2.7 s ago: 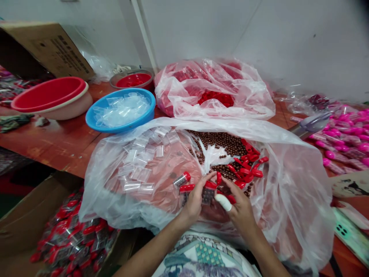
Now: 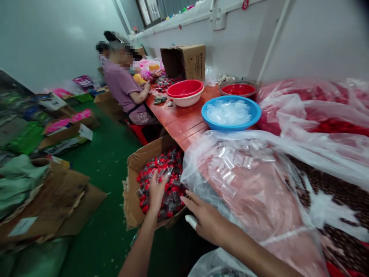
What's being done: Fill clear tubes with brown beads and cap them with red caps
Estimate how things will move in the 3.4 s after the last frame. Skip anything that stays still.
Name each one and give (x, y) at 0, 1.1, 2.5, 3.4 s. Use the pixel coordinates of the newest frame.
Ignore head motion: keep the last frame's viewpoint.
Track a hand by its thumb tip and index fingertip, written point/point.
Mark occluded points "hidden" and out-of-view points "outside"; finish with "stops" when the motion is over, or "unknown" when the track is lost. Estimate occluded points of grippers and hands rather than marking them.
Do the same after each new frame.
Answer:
left hand: (169, 175)/(162, 168) (338, 206)/(336, 194) outside outside
right hand: (191, 219)/(181, 196) outside/(346, 268) outside outside

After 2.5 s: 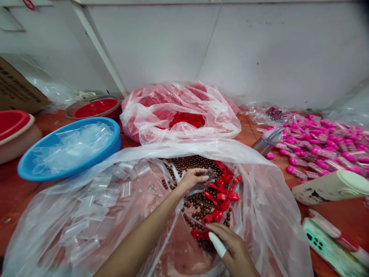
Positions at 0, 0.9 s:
clear tube with brown beads: (208, 175) (193, 221)
left hand: (210, 178)/(209, 172) (189, 227)/(195, 214)
right hand: (214, 238)/(204, 226) (204, 223)/(199, 204)

